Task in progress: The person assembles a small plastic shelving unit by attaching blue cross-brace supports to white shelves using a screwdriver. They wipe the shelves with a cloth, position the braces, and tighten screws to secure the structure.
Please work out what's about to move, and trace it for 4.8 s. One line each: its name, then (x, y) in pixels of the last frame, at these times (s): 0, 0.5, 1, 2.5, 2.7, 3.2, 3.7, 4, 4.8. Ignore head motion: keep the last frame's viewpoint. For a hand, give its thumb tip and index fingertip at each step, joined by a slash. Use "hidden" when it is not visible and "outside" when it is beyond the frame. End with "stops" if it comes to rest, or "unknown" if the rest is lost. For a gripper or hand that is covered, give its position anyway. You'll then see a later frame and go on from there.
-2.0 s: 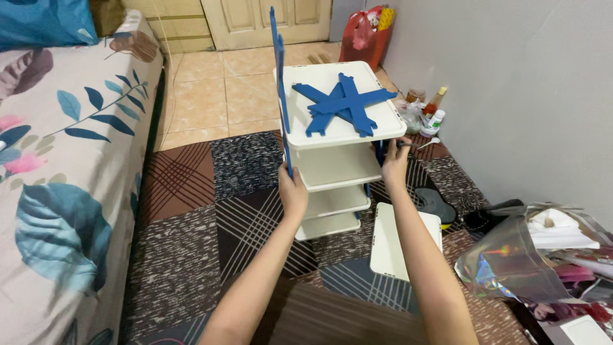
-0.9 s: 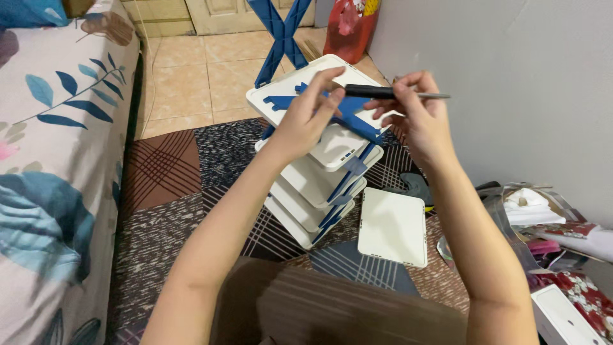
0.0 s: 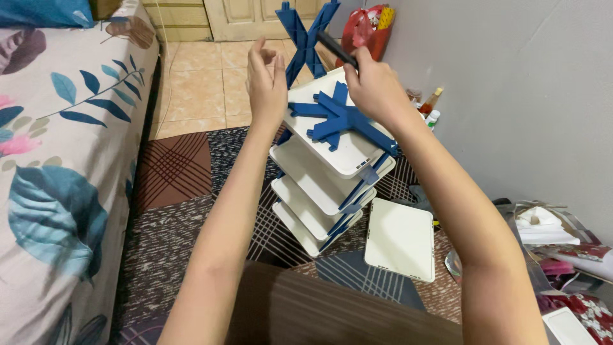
white plastic shelving unit with blue braces: (333, 171) (330, 163) (328, 160) (334, 169) (334, 169) (330, 158) stops
black-handled screwdriver: (341, 53) (311, 35) hidden (359, 110) (340, 79) (294, 76) hidden hidden hidden
left hand: (281, 54)/(262, 34) (283, 84)/(284, 84) (283, 87)/(283, 90) (340, 106)/(335, 103) (258, 79)/(251, 75) (291, 102)/(282, 88) (290, 104)/(279, 91) stops
right hand: (346, 66)/(354, 61) (315, 41)/(320, 33) outside/(336, 7) (369, 117)/(366, 102) (345, 87)/(340, 74) (301, 76)/(298, 72) (291, 71)/(291, 72) (291, 71)/(288, 74) (283, 80)/(288, 77)

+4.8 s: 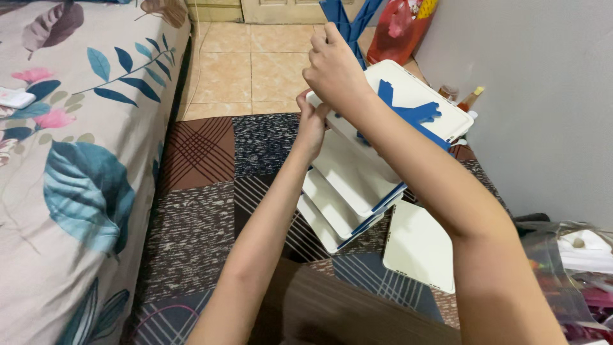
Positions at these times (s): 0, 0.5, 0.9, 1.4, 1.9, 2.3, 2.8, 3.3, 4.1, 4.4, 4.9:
white plastic shelving unit with blue braces: (362, 163) (362, 172) (373, 172) (372, 171) (358, 166) (356, 158) (360, 159) (357, 152) (359, 149) (360, 155) (353, 157)
black-handled screwdriver: hidden hidden hidden hidden (399, 78) (410, 76) (346, 68) (341, 62) (335, 64) (339, 66) (416, 52)
left hand: (329, 101)/(318, 89) (330, 104)/(334, 100) (345, 125)/(348, 108) (346, 125)/(350, 104) (310, 108)/(314, 96) (316, 111)/(315, 100) (332, 52)/(332, 40) (323, 48)/(335, 54) (327, 49)/(337, 54) (330, 53)/(338, 56) (296, 92)/(266, 73)
right hand: (322, 77)/(328, 74) (347, 85)/(354, 84) (362, 85)/(356, 88) (352, 94)/(351, 94) (395, 83)/(401, 78) (408, 81)/(413, 69) (358, 69)/(353, 66) (350, 55)/(346, 56) (349, 53)/(350, 48) (346, 66)/(349, 57) (414, 53)/(423, 60)

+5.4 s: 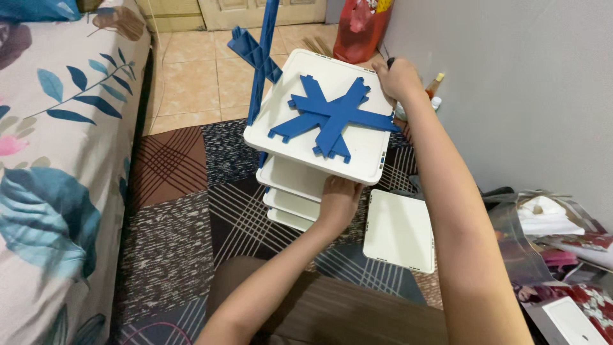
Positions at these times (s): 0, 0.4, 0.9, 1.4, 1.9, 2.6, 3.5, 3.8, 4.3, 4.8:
white plastic shelving unit with blue braces: (316, 153) (325, 150) (324, 152) (329, 155) (330, 150) (330, 147) (334, 144) stops
black-handled screwdriver: (391, 62) (413, 63) (409, 150) (419, 103) (350, 49) hidden hidden hidden hidden hidden
left hand: (365, 182)/(357, 173) (341, 186)/(344, 170) (279, 175)/(282, 158) (252, 129)/(261, 114) (314, 60)/(310, 59) (319, 52)/(310, 66) (315, 51)/(311, 67) (300, 22)/(309, 45) (307, 47)/(317, 45) (337, 56)/(331, 45)
right hand: (376, 67)/(390, 73) (398, 71)/(415, 74) (384, 164)/(401, 161) (422, 104)/(421, 132) (353, 54)/(356, 43) (349, 36)/(349, 38) (349, 40)/(350, 41) (356, 47)/(354, 42) (350, 50)/(351, 47) (356, 50)/(356, 49)

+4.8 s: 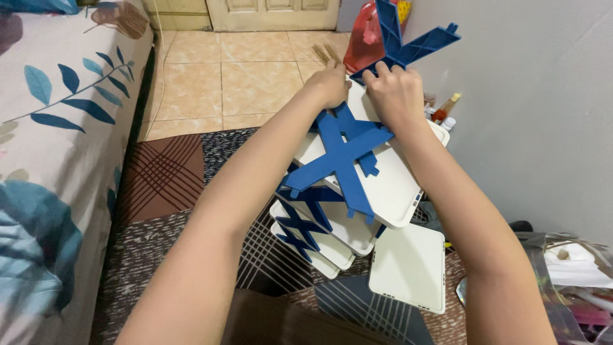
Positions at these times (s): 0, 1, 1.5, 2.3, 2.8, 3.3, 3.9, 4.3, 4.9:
white plastic shelving unit with blue braces: (347, 187) (340, 194) (339, 194) (337, 183) (343, 187) (351, 190) (347, 193) (346, 202) (343, 196)
black-handled screwdriver: hidden hidden hidden (430, 109) (440, 102) (451, 71) (461, 131) (418, 75) hidden
left hand: (349, 86)/(343, 72) (341, 91)/(327, 77) (337, 92)/(326, 75) (317, 87)/(310, 97) (292, 109)/(296, 121) (298, 132)/(268, 111) (283, 121)/(277, 112) (276, 131)/(275, 117) (289, 135)/(299, 119)
right hand: (374, 85)/(374, 84) (362, 65)/(362, 67) (353, 64)/(350, 55) (412, 116)/(436, 112) (408, 116)/(425, 118) (440, 82)/(448, 89) (429, 141)/(442, 147) (420, 83)/(434, 85) (323, 121)/(317, 112)

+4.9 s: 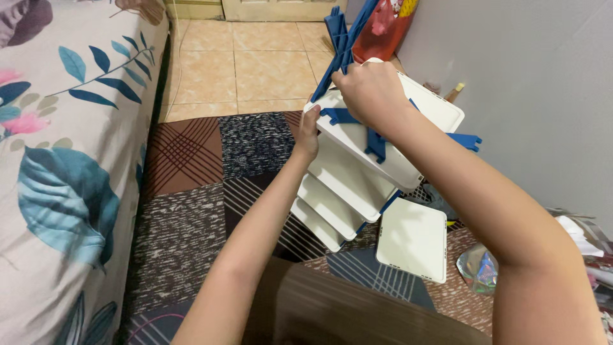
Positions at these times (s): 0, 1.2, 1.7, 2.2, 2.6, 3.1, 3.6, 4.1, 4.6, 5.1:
black-handled screwdriver: hidden hidden hidden (459, 69) (452, 95) (445, 131) (441, 137) (444, 139) (452, 137) (457, 105)
blue cross brace: (426, 139) (426, 139) (426, 139) (426, 139) (426, 139) (426, 139) (426, 139) (426, 139) (425, 172) (321, 64)
left hand: (315, 107)/(322, 95) (326, 121)/(334, 100) (308, 108)/(319, 107) (326, 122)/(295, 107) (332, 90)/(294, 79) (336, 46)/(326, 22) outside (351, 25)/outside (376, 169)/(374, 127) (295, 56)/(303, 32)
right hand: (349, 89)/(344, 81) (343, 92)/(343, 74) (332, 96)/(342, 85) (456, 71)/(460, 74) (435, 106)/(453, 97) (430, 135)/(445, 134) (427, 139)/(440, 139) (428, 140)/(440, 141) (437, 138)/(451, 140) (440, 105)/(450, 109)

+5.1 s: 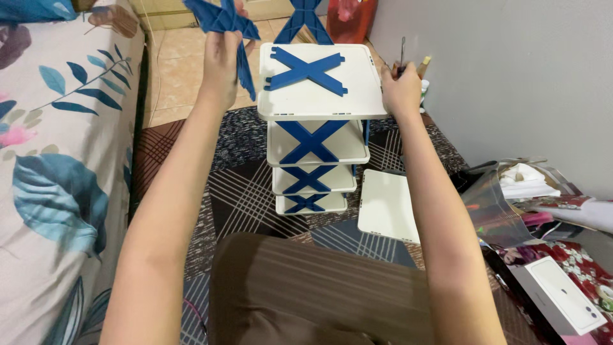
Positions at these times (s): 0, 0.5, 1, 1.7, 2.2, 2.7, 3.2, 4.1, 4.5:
white plastic shelving unit with blue braces: (316, 129) (321, 129) (321, 129) (321, 129) (321, 130) (307, 128) (318, 131) (322, 140) (319, 132)
black-handled screwdriver: (401, 65) (388, 35) (393, 47) (431, 92) (425, 87) (426, 64) (457, 58) outside outside
blue cross brace: (228, 23) (317, 46) (333, 31) (379, 68) (362, 74) (362, 59) (387, 44) outside outside
left hand: (232, 31)/(238, 10) (308, 57)/(316, 63) (322, 41)/(321, 50) (244, 93)/(245, 91) (279, 128)/(285, 129) (264, 133)/(255, 139) (260, 71)/(258, 72) (258, 110)/(270, 93) (228, 61)/(241, 59)
right hand: (385, 68)/(397, 70) (362, 45)/(376, 38) (365, 64)/(382, 53) (417, 81)/(417, 81) (406, 80)/(414, 86) (408, 61)/(413, 65) (434, 51)/(447, 55) outside outside

